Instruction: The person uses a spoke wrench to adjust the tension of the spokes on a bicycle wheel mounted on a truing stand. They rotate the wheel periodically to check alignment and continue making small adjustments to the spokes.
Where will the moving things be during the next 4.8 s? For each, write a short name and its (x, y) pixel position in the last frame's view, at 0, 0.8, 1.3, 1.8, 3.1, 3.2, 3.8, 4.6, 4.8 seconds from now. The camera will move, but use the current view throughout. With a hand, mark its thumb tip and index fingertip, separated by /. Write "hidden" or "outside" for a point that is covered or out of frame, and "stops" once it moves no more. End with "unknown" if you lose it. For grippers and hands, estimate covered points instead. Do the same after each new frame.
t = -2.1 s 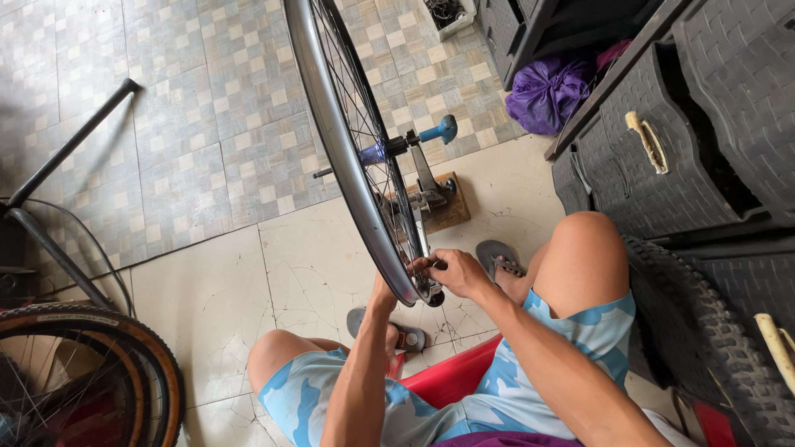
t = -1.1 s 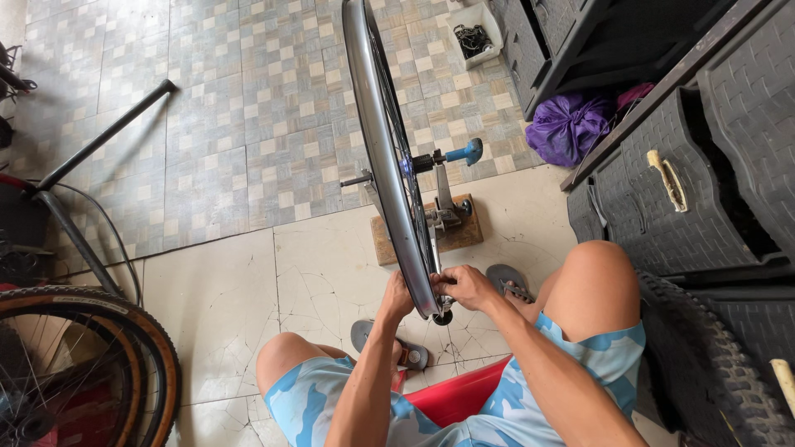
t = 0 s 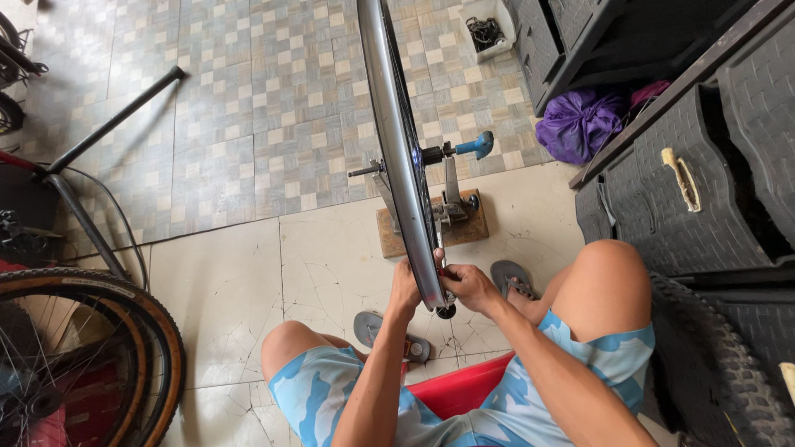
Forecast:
silver-rimmed bicycle wheel: (405, 156) (401, 159) (425, 158) (426, 161) (412, 161) (413, 160) (397, 164) stops
small red spoke wrench: (442, 274) (447, 254) hidden hidden (463, 253) (462, 252) (464, 252) (453, 264) (452, 262)
left hand: (439, 253)/(435, 269) (439, 247)/(435, 262) (442, 251)/(434, 239) (440, 251)/(435, 239) (392, 154)/(402, 150) (390, 153)/(400, 146) (418, 248)/(420, 247) (418, 254)/(428, 251) (424, 255)/(435, 253)
right hand: (438, 279)/(440, 287) (453, 252)/(447, 251) (464, 245)/(460, 247) (462, 248)/(458, 252) (461, 250)/(460, 253) (461, 250)/(460, 253) (465, 249)/(460, 252) (453, 266)/(458, 265) (453, 264)/(456, 265)

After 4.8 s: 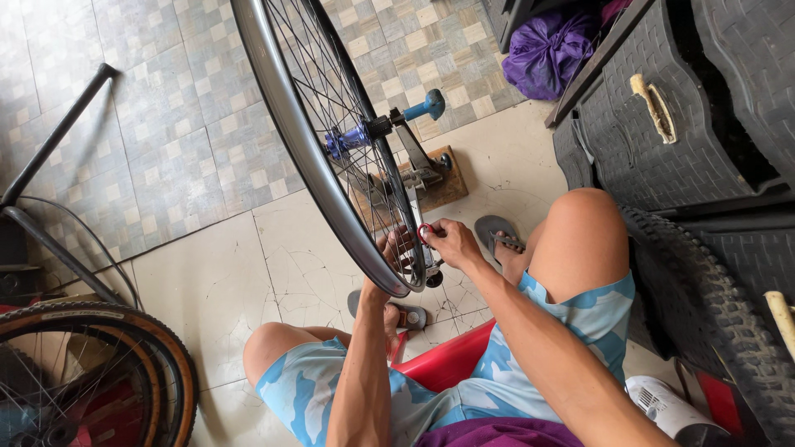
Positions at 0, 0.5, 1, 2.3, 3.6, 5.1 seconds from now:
small red spoke wrench: (425, 232) (424, 233) (420, 233) (409, 243) (407, 243) (414, 229)
left hand: (392, 233)/(405, 227) (369, 232)/(384, 221) (388, 229)/(390, 224) (398, 239)/(393, 243) (402, 240)/(396, 254) (394, 232)/(391, 231)
right hand: (425, 235)/(430, 234) (425, 236)/(431, 233) (418, 240)/(424, 242) (407, 254)/(404, 222) (406, 257)/(401, 237) (416, 233)/(422, 232)

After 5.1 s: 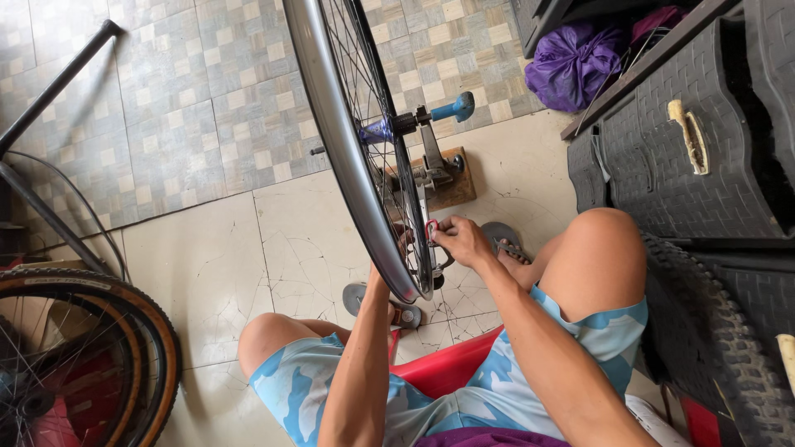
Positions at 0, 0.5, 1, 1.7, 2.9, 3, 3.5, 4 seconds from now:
small red spoke wrench: (432, 230) (427, 242) (426, 248) (423, 245) (448, 228) (447, 229) (426, 245) (425, 245)
left hand: (410, 230)/(407, 228) (411, 232)/(407, 227) (419, 244)/(408, 240) (414, 244)/(400, 254) (405, 222)/(412, 222) (392, 224)/(405, 226) (413, 235)/(414, 240) (415, 242)/(416, 253)
right hand: (434, 234)/(439, 233) (423, 250)/(427, 244) (427, 255)/(425, 249) (423, 255)/(418, 239) (446, 225)/(441, 219) (446, 229)/(440, 224) (430, 248)/(423, 242) (431, 258)/(425, 231)

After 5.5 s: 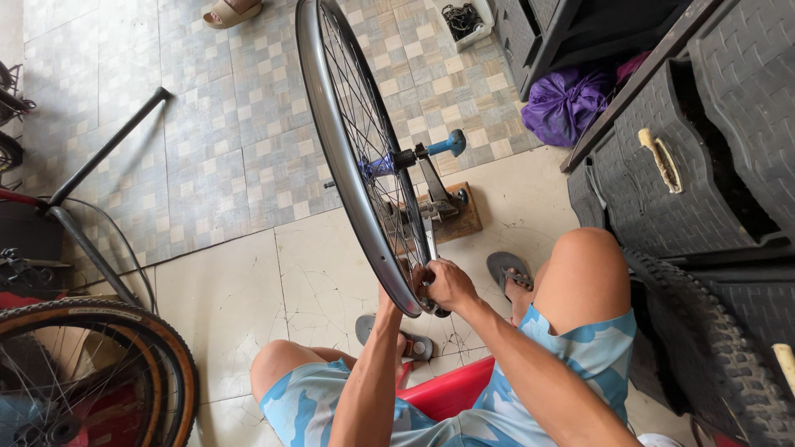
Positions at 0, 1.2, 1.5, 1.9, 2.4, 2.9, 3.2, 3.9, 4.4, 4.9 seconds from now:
silver-rimmed bicycle wheel: (375, 166) (403, 160) (407, 162) (392, 162) (377, 162) (379, 162) (381, 162) (380, 164) (385, 162) (391, 160)
small red spoke wrench: hidden (452, 236) (456, 244) (442, 248) (432, 264) (431, 270) (431, 267) (429, 267) (423, 271) (416, 275)
left hand: (420, 264)/(407, 275) (412, 239)/(400, 226) (409, 231)/(405, 225) (410, 247)/(412, 235) (410, 250)/(415, 246) (424, 270)/(417, 275) (425, 260)/(414, 274) (422, 271)/(420, 271) (416, 263)/(414, 267) (402, 242)/(402, 238)
right hand: (420, 288)/(426, 277) (449, 242)/(451, 244) (449, 243)/(448, 245) (439, 249)/(441, 254) (430, 270)/(440, 271) (432, 282)/(433, 265) (431, 280)/(429, 251) (425, 278)/(422, 255) (426, 280)/(434, 269) (421, 289)/(418, 279)

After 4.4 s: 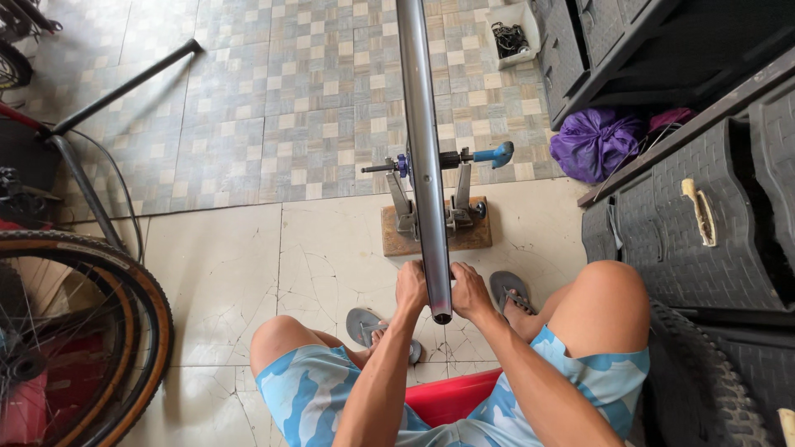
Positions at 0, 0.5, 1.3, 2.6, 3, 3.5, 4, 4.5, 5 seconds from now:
small red spoke wrench: (438, 275) (431, 278) (476, 265) (478, 272) stops
left hand: (432, 267)/(428, 270) (427, 243)/(424, 239) (436, 238)/(430, 229) (409, 211)/(416, 234) (382, 209)/(401, 221) (400, 234)/(410, 250) (406, 238)/(413, 254) (410, 240)/(415, 257) (413, 244)/(417, 255)
right hand: (439, 285)/(448, 275) (434, 293)/(431, 282) (477, 250)/(474, 246) (477, 252)/(476, 254) stops

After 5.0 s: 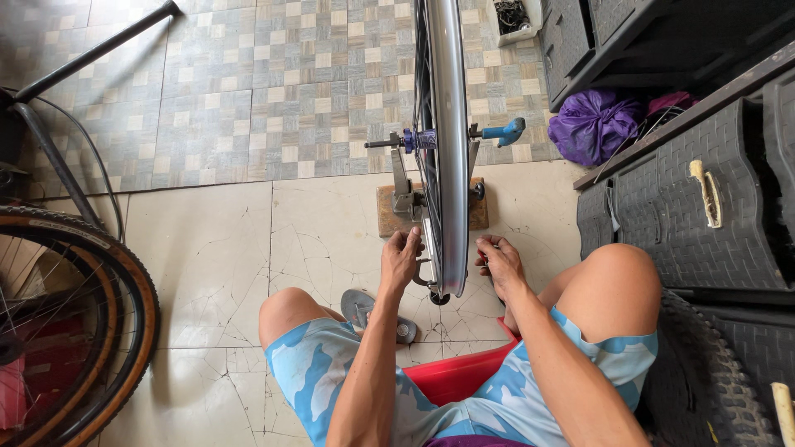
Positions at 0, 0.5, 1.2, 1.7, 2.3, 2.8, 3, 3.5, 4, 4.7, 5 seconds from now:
left hand: (417, 229)/(420, 240) (415, 209)/(427, 218) (398, 195)/(412, 196) (416, 220)/(418, 225) (420, 227)/(419, 229) (416, 182)/(427, 202) (390, 171)/(411, 181) (414, 214)/(414, 218) (423, 184)/(425, 180) (422, 204)/(430, 207) (433, 224)/(418, 217)

